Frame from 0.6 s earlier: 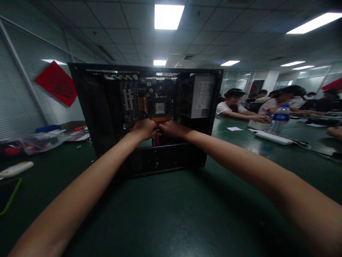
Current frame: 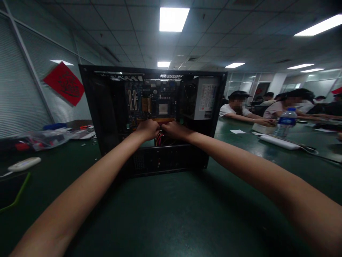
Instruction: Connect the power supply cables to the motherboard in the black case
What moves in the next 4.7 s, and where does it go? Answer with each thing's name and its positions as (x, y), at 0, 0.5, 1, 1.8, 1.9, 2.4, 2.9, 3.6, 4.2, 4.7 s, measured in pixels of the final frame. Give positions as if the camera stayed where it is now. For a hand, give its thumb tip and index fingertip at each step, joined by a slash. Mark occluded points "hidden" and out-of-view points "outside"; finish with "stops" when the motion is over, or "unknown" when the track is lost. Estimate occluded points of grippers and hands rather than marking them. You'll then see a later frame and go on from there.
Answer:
multicolored power cable bundle with black connector: (160, 135) (160, 135) (160, 136) (161, 139) (160, 138) (165, 139) (158, 140) (155, 136) (168, 110) (181, 124)
left hand: (159, 130)/(157, 133) (159, 131)/(157, 133) (159, 131)/(157, 132) (165, 136)/(163, 131) (164, 135)/(164, 133) (166, 138)/(162, 140) (147, 155)/(152, 147) (149, 145)/(151, 141) (156, 108)/(160, 84) (165, 125)/(174, 114)
right hand: (163, 132)/(162, 130) (163, 133)/(164, 131) (166, 131)/(166, 131) (163, 135)/(162, 129) (163, 136)/(162, 130) (166, 144)/(167, 145) (161, 147)/(161, 150) (154, 145)/(159, 146) (158, 97)/(157, 90) (185, 128)/(166, 121)

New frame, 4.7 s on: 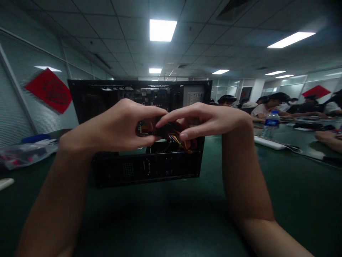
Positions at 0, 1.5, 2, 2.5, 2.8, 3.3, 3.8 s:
multicolored power cable bundle with black connector: (176, 136) (178, 135) (177, 134) (175, 135) (174, 136) (170, 139) (168, 141)
left hand: (159, 138)/(168, 125) (155, 151)/(163, 142) (161, 138)/(165, 135) (168, 138)/(171, 128) (168, 138)/(170, 121) (165, 143)/(169, 128) (158, 137)/(161, 130)
right hand: (180, 142)/(159, 134) (180, 127)/(158, 120) (180, 124)/(160, 118) (172, 128)/(153, 125) (169, 129)/(151, 127) (163, 133)/(147, 137) (160, 131)/(149, 137)

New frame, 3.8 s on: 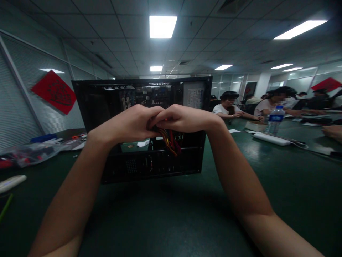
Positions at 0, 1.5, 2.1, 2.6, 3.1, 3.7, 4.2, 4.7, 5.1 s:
multicolored power cable bundle with black connector: (168, 138) (159, 129) (157, 128) (159, 127) (166, 124) (164, 120) (162, 124) (166, 120) (167, 119)
left hand: (159, 134)/(162, 127) (151, 126)/(155, 116) (149, 119)/(148, 107) (152, 119)/(152, 116) (159, 118)/(161, 117) (157, 112)/(160, 105) (158, 116)/(158, 113) (159, 115)/(157, 108) (156, 110)/(150, 106)
right hand: (160, 127)/(150, 134) (156, 117)/(150, 115) (163, 116)/(157, 113) (164, 120)/(161, 118) (166, 116)/(161, 116) (166, 107)/(160, 104) (166, 115)/(164, 117) (169, 106)/(161, 103) (170, 105)/(162, 101)

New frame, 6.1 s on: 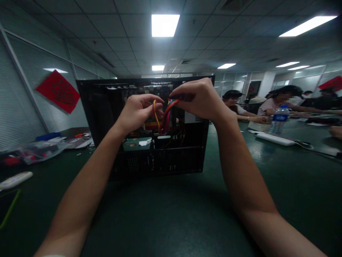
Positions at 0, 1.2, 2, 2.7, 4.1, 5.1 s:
multicolored power cable bundle with black connector: (166, 116) (158, 120) (161, 124) (164, 124) (171, 129) (166, 132)
left hand: (164, 105)/(164, 104) (157, 115)/(163, 111) (160, 120)/(166, 112) (161, 114)/(162, 111) (171, 123)/(173, 106) (163, 115)/(170, 107)
right hand: (173, 104)/(169, 100) (163, 113)/(169, 118) (166, 116)/(170, 121) (169, 109)/(160, 107) (173, 123)/(168, 116) (161, 117)/(163, 114)

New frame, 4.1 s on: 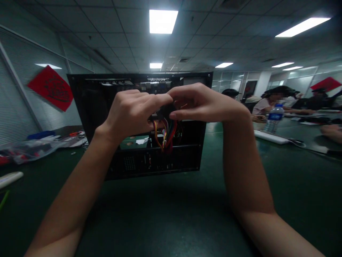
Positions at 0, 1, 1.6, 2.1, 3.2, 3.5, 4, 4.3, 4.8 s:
multicolored power cable bundle with black connector: (167, 127) (163, 130) (161, 132) (161, 126) (168, 118) (167, 118) (166, 117) (167, 119) (170, 119)
left hand: (168, 121)/(169, 103) (159, 112)/(166, 104) (157, 113)/(164, 104) (155, 109)/(159, 98) (157, 106)/(164, 99) (157, 106)/(163, 101) (157, 105)/(162, 100) (157, 106)/(162, 100) (158, 108)/(165, 102)
right hand: (169, 120)/(164, 114) (157, 114)/(159, 112) (148, 117)/(150, 119) (150, 109)/(147, 107) (160, 96)/(154, 91) (157, 93)/(154, 93) stops

